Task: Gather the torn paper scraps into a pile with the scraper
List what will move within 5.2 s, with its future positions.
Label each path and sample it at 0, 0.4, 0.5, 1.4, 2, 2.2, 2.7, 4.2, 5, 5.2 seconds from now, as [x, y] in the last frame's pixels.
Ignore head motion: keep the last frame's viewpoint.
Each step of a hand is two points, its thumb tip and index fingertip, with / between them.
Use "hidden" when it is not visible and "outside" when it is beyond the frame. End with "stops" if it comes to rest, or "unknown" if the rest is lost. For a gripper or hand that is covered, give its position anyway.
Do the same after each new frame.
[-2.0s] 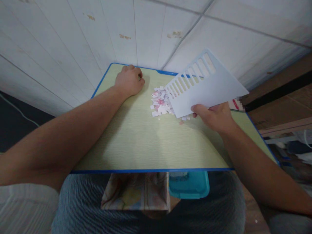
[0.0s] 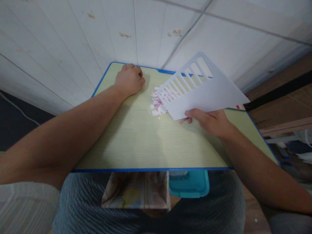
white slotted plastic scraper: [201, 90] [193, 95] [194, 94] [198, 89] [199, 88] [198, 89] [202, 96] [167, 131] [171, 129] [168, 128]
left hand: [142, 78]/[141, 78] [141, 78]/[142, 78] [142, 78]/[142, 78] [146, 83]/[147, 73] [143, 79]/[144, 76] [145, 80]/[145, 73] [146, 80]/[144, 75] [141, 78]/[142, 77] [129, 101]/[129, 96] [129, 104]/[130, 98]
right hand: [184, 113]/[192, 122] [181, 120]/[186, 127] [182, 119]/[187, 125] [187, 111]/[194, 116] [187, 111]/[191, 117] [192, 111]/[196, 112] [200, 112]/[201, 106] [176, 151]/[171, 146] [177, 143]/[171, 135] [172, 143]/[172, 137]

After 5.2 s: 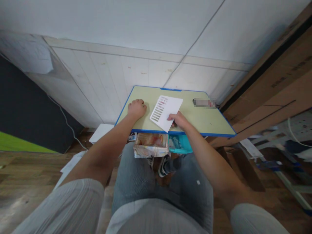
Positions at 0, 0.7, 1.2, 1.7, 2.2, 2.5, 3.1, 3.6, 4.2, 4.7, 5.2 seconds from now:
white slotted plastic scraper: [166, 112] [171, 127] [174, 132] [179, 128] [199, 94] [180, 95] [196, 92] [194, 104] [199, 104] [200, 103] [196, 103]
left hand: [145, 106]/[144, 104] [145, 106]/[145, 105] [145, 107]/[144, 105] [145, 107]/[144, 105] [149, 96]/[150, 94] [150, 96]/[152, 94] [151, 97]/[153, 96] stops
right hand: [168, 119]/[168, 118] [165, 134]/[164, 133] [167, 137]/[167, 137] [169, 135]/[167, 135] [183, 102]/[184, 111] [170, 102]/[173, 110] [184, 102]/[186, 108] [182, 110]/[185, 118] [187, 108]/[189, 116] [188, 110]/[189, 117] [185, 110]/[185, 117]

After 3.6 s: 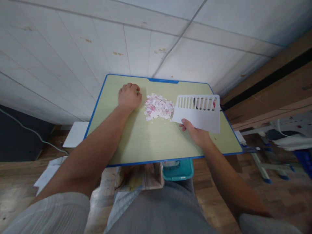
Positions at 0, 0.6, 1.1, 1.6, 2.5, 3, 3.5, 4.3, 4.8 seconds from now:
white slotted plastic scraper: [197, 112] [206, 114] [206, 113] [200, 111] [199, 118] [200, 115] stops
right hand: [182, 120]/[185, 131] [188, 119]/[189, 127] [189, 120]/[189, 128] [185, 119]/[184, 127] [185, 126]/[186, 134] unknown

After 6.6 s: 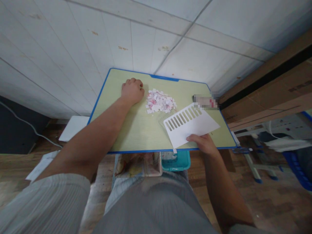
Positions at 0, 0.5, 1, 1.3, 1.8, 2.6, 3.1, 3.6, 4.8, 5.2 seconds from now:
white slotted plastic scraper: [190, 125] [204, 118] [196, 123] [195, 127] [194, 126] [194, 93] [171, 93] [172, 93] [172, 95] [173, 97]
right hand: [187, 137]/[188, 130] [192, 127]/[193, 130] [190, 133]/[193, 131] [193, 135]/[193, 130] [193, 136]/[193, 130] [180, 103]/[179, 108] [164, 107]/[167, 113] [165, 108]/[167, 114] [169, 110]/[170, 114] [169, 111]/[172, 114]

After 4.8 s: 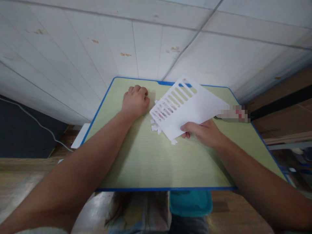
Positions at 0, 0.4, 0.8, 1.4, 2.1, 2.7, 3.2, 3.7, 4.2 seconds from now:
white slotted plastic scraper: [186, 108] [187, 110] [186, 111] [225, 152] [228, 149] [239, 141] [233, 136] [213, 149] [207, 155]
left hand: [145, 98]/[148, 96] [145, 98]/[149, 95] [146, 98]/[148, 95] [147, 96]/[149, 94] [148, 95]/[149, 92] [149, 94]/[150, 92] [148, 95]/[150, 92] [149, 96]/[153, 92] [155, 95]/[154, 92]
right hand: [182, 128]/[184, 133] [182, 129]/[186, 134] [181, 131]/[187, 136] [210, 165]/[216, 176] [215, 164]/[219, 172] [216, 149]/[217, 151] [209, 145]/[207, 152] [193, 162]/[195, 177] [187, 171]/[190, 186]

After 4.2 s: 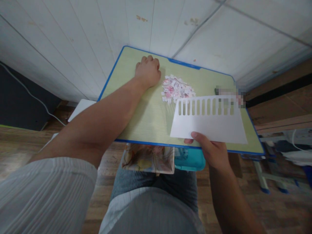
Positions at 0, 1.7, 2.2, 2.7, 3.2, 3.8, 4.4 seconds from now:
white slotted plastic scraper: [209, 120] hidden [202, 62] [176, 70] [201, 63] [208, 80] [221, 79]
pile of torn paper scraps: [176, 90] hidden [171, 92] [175, 98] [177, 94] [169, 93] [169, 93]
left hand: [163, 71]/[162, 69] [154, 72]/[157, 71] [149, 64]/[154, 62] [139, 54]/[139, 49] [142, 56]/[143, 52] [147, 63]/[150, 60] [151, 64]/[153, 64]

